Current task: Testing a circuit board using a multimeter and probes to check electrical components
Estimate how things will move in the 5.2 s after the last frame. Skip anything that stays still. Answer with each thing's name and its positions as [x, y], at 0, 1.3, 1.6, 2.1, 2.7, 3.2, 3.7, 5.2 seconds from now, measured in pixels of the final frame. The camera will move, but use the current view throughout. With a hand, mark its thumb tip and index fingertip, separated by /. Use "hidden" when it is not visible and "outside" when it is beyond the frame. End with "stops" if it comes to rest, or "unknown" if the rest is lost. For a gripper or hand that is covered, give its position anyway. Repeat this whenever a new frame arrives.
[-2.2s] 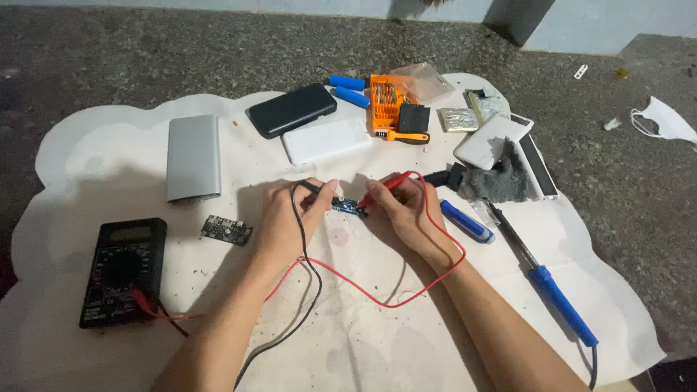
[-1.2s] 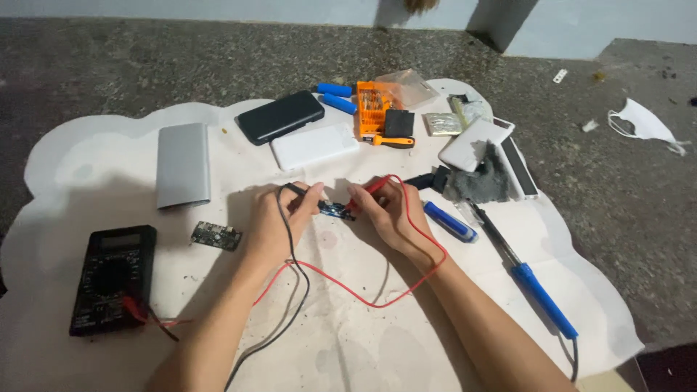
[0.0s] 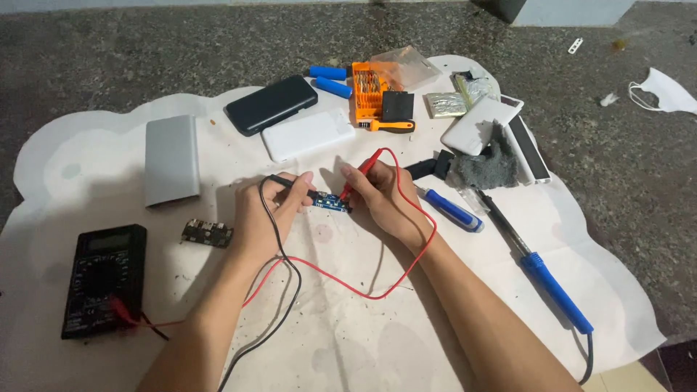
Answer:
black multimeter probe: [292, 185] [294, 188] [276, 182] [288, 184] [291, 184] [300, 183] stops
left hand: [311, 176]/[312, 195] [313, 179]/[313, 197] [286, 168]/[295, 186] [304, 174]/[305, 194] [307, 173]/[305, 196] [316, 178]/[303, 200] [313, 177]/[301, 199] [317, 178]/[311, 192]

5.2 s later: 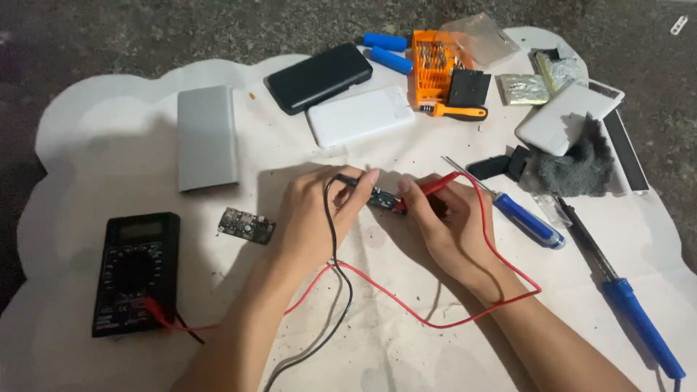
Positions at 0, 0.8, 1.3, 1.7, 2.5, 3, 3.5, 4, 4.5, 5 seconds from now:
red multimeter probe: [429, 187] [433, 186] [433, 184] [426, 185] [428, 185] [416, 194] [422, 188] stops
left hand: [380, 177]/[368, 190] [370, 168]/[365, 184] [372, 171]/[361, 191] [370, 172]/[353, 189] [370, 171]/[357, 193] [364, 168]/[355, 194] [370, 171]/[359, 199] stops
right hand: [404, 181]/[401, 197] [408, 179]/[403, 194] [404, 175]/[401, 185] [396, 182]/[397, 190] [402, 182]/[401, 189] [394, 195]/[393, 201] [395, 182]/[397, 190] [391, 185]/[391, 194] [393, 183]/[391, 190] [393, 183]/[391, 187]

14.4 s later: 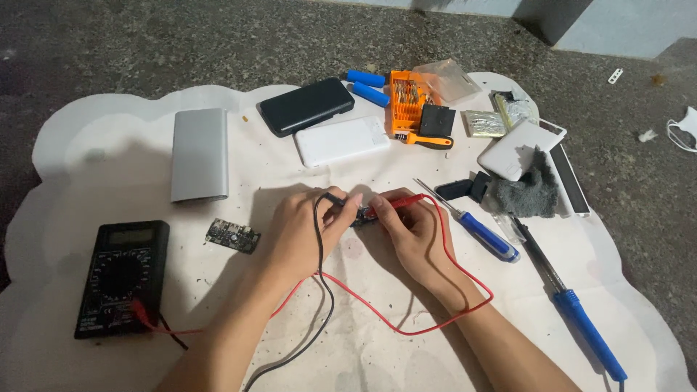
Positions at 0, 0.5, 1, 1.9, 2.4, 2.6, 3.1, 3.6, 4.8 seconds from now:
right hand: [372, 197]/[370, 204] [373, 199]/[370, 206] [372, 198]/[371, 204] [372, 198]/[372, 206] [376, 197]/[374, 207] [376, 201]/[376, 212] [383, 194]/[384, 208] [384, 193]/[382, 209] [391, 193]/[393, 211]

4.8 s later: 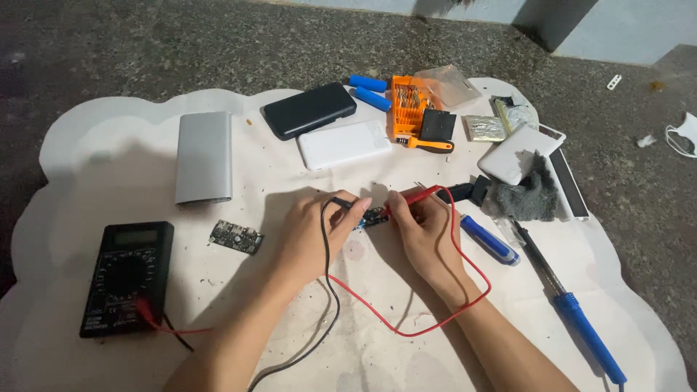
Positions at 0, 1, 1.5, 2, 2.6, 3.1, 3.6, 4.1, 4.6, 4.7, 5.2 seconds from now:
black multimeter probe: [348, 206] [338, 199] [344, 202] [353, 208] [346, 204] [342, 202] [341, 205] [335, 201] stops
left hand: [366, 204]/[360, 219] [358, 193]/[343, 212] [361, 199]/[350, 215] [372, 203]/[365, 212] [366, 196]/[366, 206] [363, 193]/[356, 210] [359, 195]/[348, 215] [350, 187]/[341, 211] [343, 188]/[331, 210] stops
right hand: [393, 196]/[395, 213] [405, 189]/[400, 199] [393, 193]/[393, 212] [395, 194]/[395, 212] [391, 192]/[396, 217] [397, 192]/[395, 211] [386, 196]/[388, 212] [396, 185]/[391, 218] [389, 194]/[390, 214] [390, 194]/[389, 215] [380, 194]/[379, 210]

